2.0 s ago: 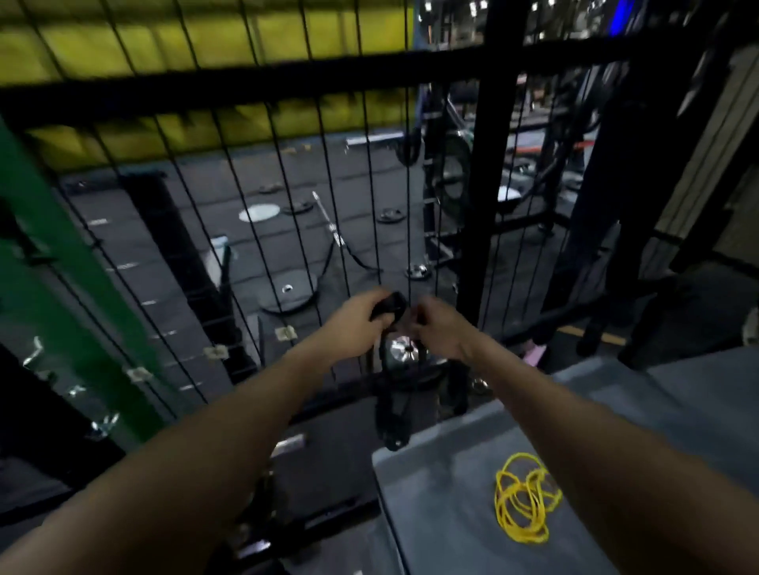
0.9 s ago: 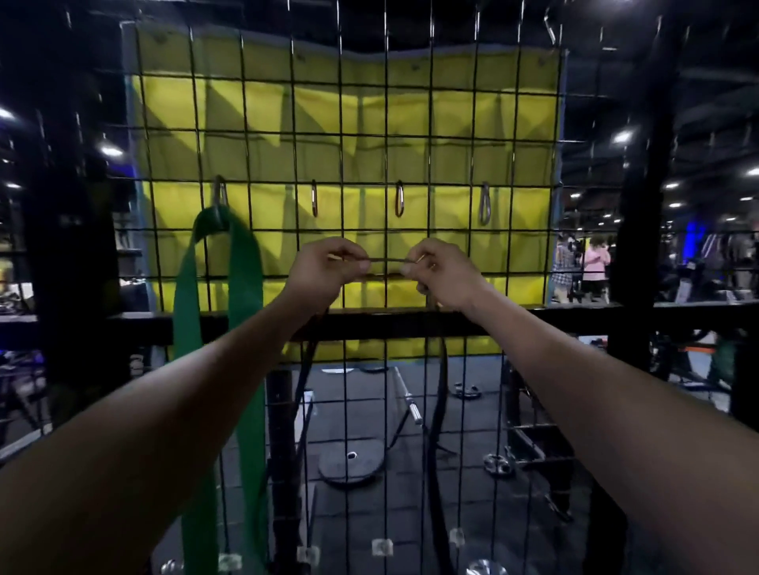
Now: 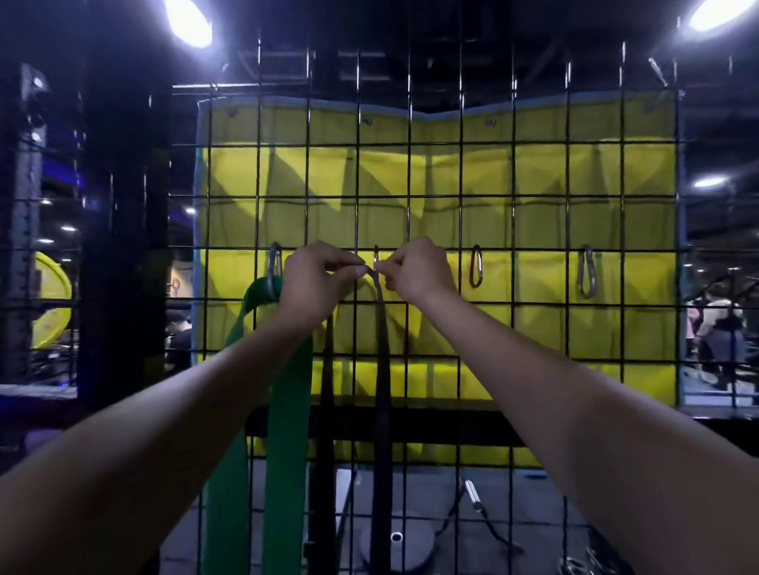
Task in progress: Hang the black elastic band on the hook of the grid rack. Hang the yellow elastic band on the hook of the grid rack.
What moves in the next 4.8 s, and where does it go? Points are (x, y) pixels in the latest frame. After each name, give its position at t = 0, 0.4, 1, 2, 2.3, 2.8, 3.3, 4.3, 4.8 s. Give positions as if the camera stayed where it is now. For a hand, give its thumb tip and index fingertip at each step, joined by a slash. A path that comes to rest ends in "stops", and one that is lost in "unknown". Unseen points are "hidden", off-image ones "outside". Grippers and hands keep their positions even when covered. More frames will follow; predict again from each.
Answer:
black elastic band: (382, 409) (321, 389) (379, 390) (380, 410) (384, 422) (385, 492) (391, 516) stops
left hand: (362, 264)/(362, 254) (360, 264)/(359, 254) (363, 259)/(366, 249) (363, 286)/(363, 287) (371, 308)/(368, 279) (359, 381)/(357, 325) (365, 403)/(359, 347) outside unknown
right hand: (371, 259)/(382, 267) (366, 253)/(377, 255) (366, 251)/(370, 257) (365, 262)/(371, 264) (370, 267)/(375, 262) (377, 354)/(388, 309) (405, 393)/(415, 344) unknown

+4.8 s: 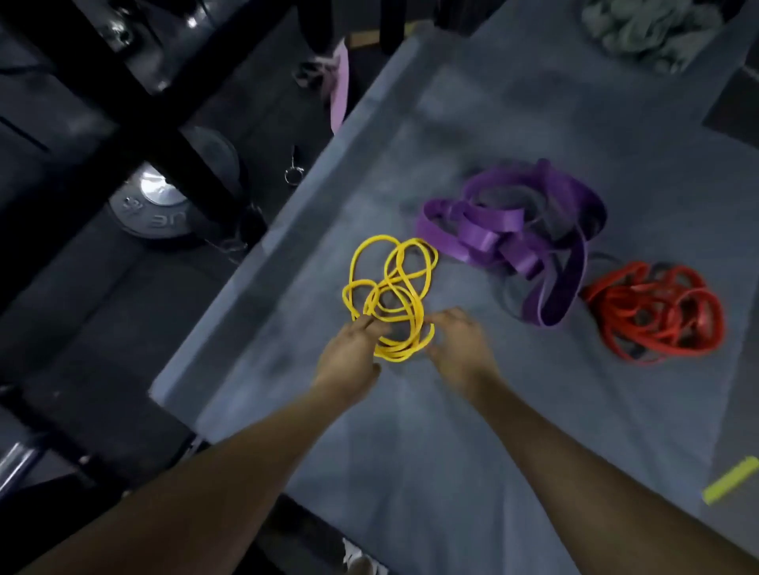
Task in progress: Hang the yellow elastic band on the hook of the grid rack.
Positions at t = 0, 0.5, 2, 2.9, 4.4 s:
left hand: (375, 361)/(391, 324) (372, 354)/(374, 337) unknown
right hand: (430, 347)/(422, 323) (414, 354)/(409, 347) unknown

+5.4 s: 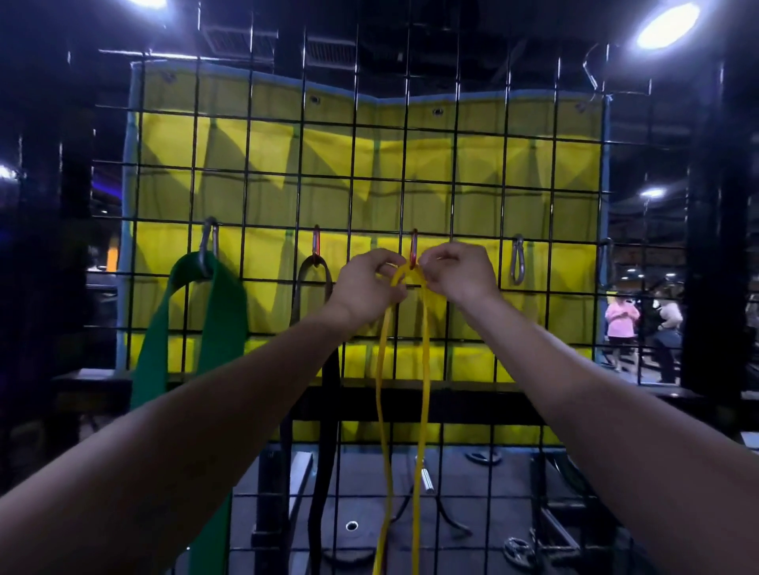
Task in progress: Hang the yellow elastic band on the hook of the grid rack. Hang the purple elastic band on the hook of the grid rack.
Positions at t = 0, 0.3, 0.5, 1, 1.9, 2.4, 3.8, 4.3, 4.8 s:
yellow elastic band: (423, 415) (422, 458) (421, 476) (436, 511) outside stops
left hand: (404, 291)/(406, 264) (390, 346)/(389, 294) (384, 362)/(388, 308) (384, 371)/(392, 319) outside unknown
right hand: (418, 259)/(415, 261) (420, 313)/(432, 288) (425, 344)/(430, 311) (451, 367)/(440, 314) outside unknown

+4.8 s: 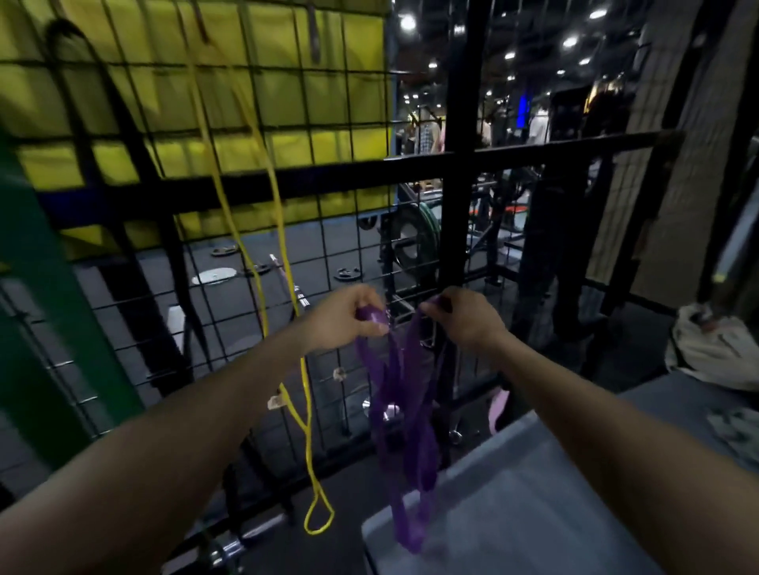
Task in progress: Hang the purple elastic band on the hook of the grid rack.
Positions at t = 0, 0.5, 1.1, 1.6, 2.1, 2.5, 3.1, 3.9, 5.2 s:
purple elastic band: (406, 415) (388, 392) (375, 345) (364, 325) (348, 272) (305, 220) (306, 189) (293, 177) (285, 177)
left hand: (389, 327)/(384, 310) (361, 285)/(363, 274) (350, 167)/(352, 161) (330, 226)/(328, 205) (333, 130)/(325, 118) (310, 50)/(311, 47) (303, 5)/(293, 5) (304, 10)/(302, 2) outside
right hand: (423, 302)/(434, 311) (403, 263)/(418, 274) (350, 290)/(352, 290) (370, 206)/(354, 211) (331, 132)/(331, 130) (320, 89)/(317, 63) (317, 10)/(322, 36) (306, 20)/(309, 19) (308, 23)/(314, 22)

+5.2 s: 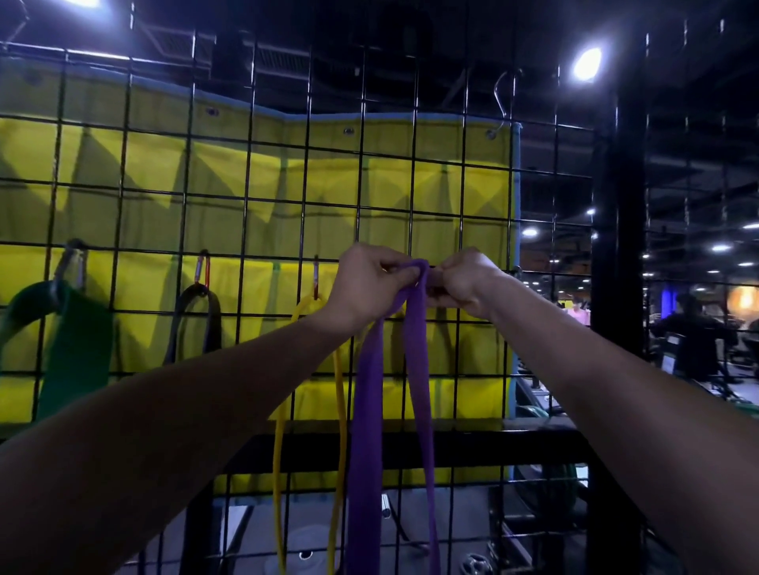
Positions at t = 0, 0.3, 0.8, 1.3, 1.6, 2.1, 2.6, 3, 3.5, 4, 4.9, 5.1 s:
purple elastic band: (368, 421) (373, 423) (348, 432) (352, 419) (365, 428) (366, 444) (375, 449) (399, 451) (400, 442) (403, 432) (410, 433) (399, 434)
left hand: (418, 266)/(417, 260) (412, 260)/(414, 252) (409, 265)/(404, 267) (415, 279)/(413, 279) (418, 288)/(412, 288) (404, 307)/(420, 298) (425, 300)/(422, 292) (407, 296)/(427, 288) (407, 296)/(427, 288) (421, 297)/(426, 296) (418, 288)/(420, 295) (420, 286)/(424, 279)
right hand: (421, 281)/(427, 282) (420, 285)/(428, 281) (424, 278)/(428, 276) (419, 277)/(425, 287) (418, 276)/(424, 286) (416, 271)/(426, 288) (433, 308)/(427, 295) (435, 309)/(425, 297) (437, 303)/(427, 295) (422, 281)/(422, 293) (423, 282)/(425, 287) (427, 291)/(419, 289)

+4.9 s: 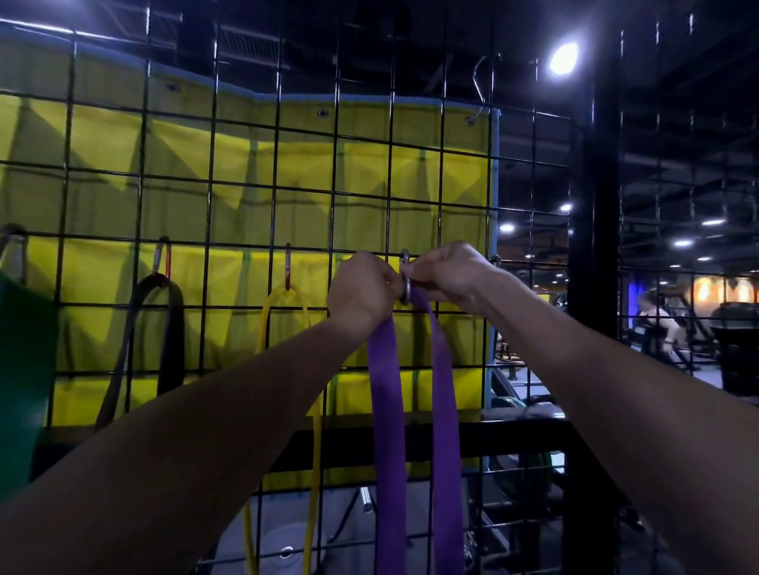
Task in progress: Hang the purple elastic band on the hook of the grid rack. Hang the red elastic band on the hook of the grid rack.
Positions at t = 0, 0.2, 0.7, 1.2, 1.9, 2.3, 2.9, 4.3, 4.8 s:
purple elastic band: (388, 427) (377, 428) (395, 478) (351, 534) outside stops
left hand: (396, 278)/(397, 285) (398, 275)/(402, 268) (396, 364)/(378, 318) (371, 385)/(378, 381) (431, 523)/(430, 449) outside unknown
right hand: (400, 272)/(402, 276) (405, 280)/(397, 279) (420, 360)/(427, 331) (423, 409)/(430, 373) (483, 558)/(497, 494) outside unknown

